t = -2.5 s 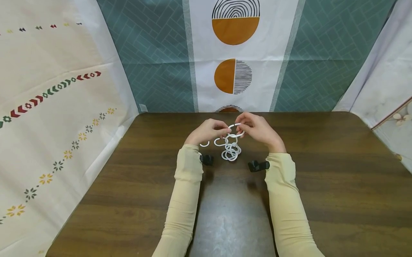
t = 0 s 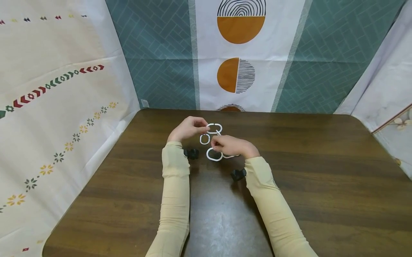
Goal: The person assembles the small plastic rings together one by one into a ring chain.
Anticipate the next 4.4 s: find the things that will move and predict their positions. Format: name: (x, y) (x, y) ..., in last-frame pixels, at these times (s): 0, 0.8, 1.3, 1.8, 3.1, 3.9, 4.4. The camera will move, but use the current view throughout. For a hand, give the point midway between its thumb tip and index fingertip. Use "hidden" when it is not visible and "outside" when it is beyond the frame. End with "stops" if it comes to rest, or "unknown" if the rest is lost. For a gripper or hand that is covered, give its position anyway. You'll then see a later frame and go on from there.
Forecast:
white plastic ring chain: (218, 133) (228, 144) (230, 145) (230, 145) (230, 146) (228, 144) (222, 144)
white plastic ring: (214, 154) (239, 133) (242, 128) (239, 128) (235, 130) (230, 122) (220, 117)
left hand: (207, 129) (217, 127) (220, 129) (222, 130) (227, 132) (220, 127) (210, 123)
right hand: (213, 149) (232, 127) (236, 126) (237, 126) (235, 122) (231, 124) (232, 130)

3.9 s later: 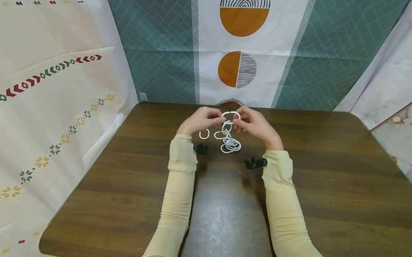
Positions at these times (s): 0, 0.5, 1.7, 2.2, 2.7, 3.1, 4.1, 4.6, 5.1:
white plastic ring chain: (229, 140) (223, 139) (219, 143) (221, 143) (227, 144) (229, 145) (227, 146) stops
white plastic ring: (231, 118) (221, 112) (220, 121) (224, 123) (230, 130) (235, 133) (232, 131) (233, 136) (225, 136)
white plastic ring: (220, 135) (220, 135) (229, 136) (248, 131) (245, 132) (243, 131) (242, 130) (238, 126) (228, 126)
left hand: (221, 122) (211, 118) (211, 125) (214, 126) (222, 131) (226, 133) (227, 133) (228, 132) (220, 125)
right hand: (233, 120) (232, 126) (229, 131) (245, 123) (241, 122) (239, 121) (236, 121) (236, 118) (233, 123)

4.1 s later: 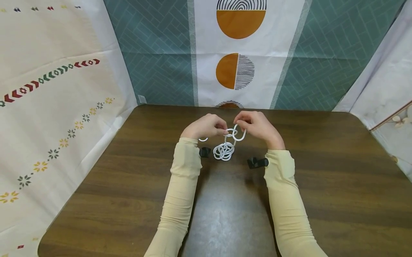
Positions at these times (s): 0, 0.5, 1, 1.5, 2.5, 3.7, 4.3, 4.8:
white plastic ring chain: (225, 148) (225, 148) (223, 147) (222, 148) (209, 149) (218, 150) (221, 149) (223, 149)
white plastic ring: (230, 133) (231, 138) (223, 138) (218, 139) (200, 145) (213, 146) (217, 142) hidden
white plastic ring: (239, 132) (236, 128) (226, 128) (221, 131) (197, 136) (210, 136) (215, 133) (221, 135)
white plastic ring: (203, 138) (203, 138) (203, 138) (203, 138) hidden (232, 134) (226, 132) (229, 134)
left hand: (225, 135) (226, 133) (218, 127) (214, 127) (189, 134) (203, 134) (208, 131) (215, 133)
right hand: (234, 123) (234, 120) (231, 124) (228, 126) (200, 141) (228, 127) stops

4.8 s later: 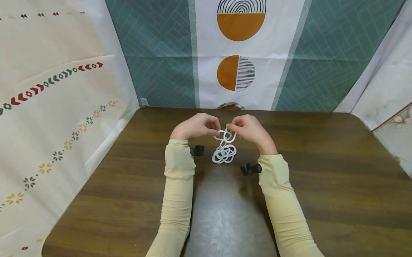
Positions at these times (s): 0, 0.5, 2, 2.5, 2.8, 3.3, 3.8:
white plastic ring chain: (224, 150) (224, 150) (208, 143) (214, 139) (221, 138) (225, 146) (230, 141)
white plastic ring: (222, 136) (224, 138) (198, 117) (198, 114) (200, 115) (198, 116) (192, 125)
white plastic ring: (230, 135) (229, 135) (193, 104) (192, 101) (194, 102) (192, 103) (183, 115)
left hand: (217, 134) (219, 135) (189, 99) (187, 96) (189, 97) (187, 97) (178, 112)
right hand: (228, 129) (227, 130) (229, 149) (235, 142) (242, 135) (262, 128) (283, 133)

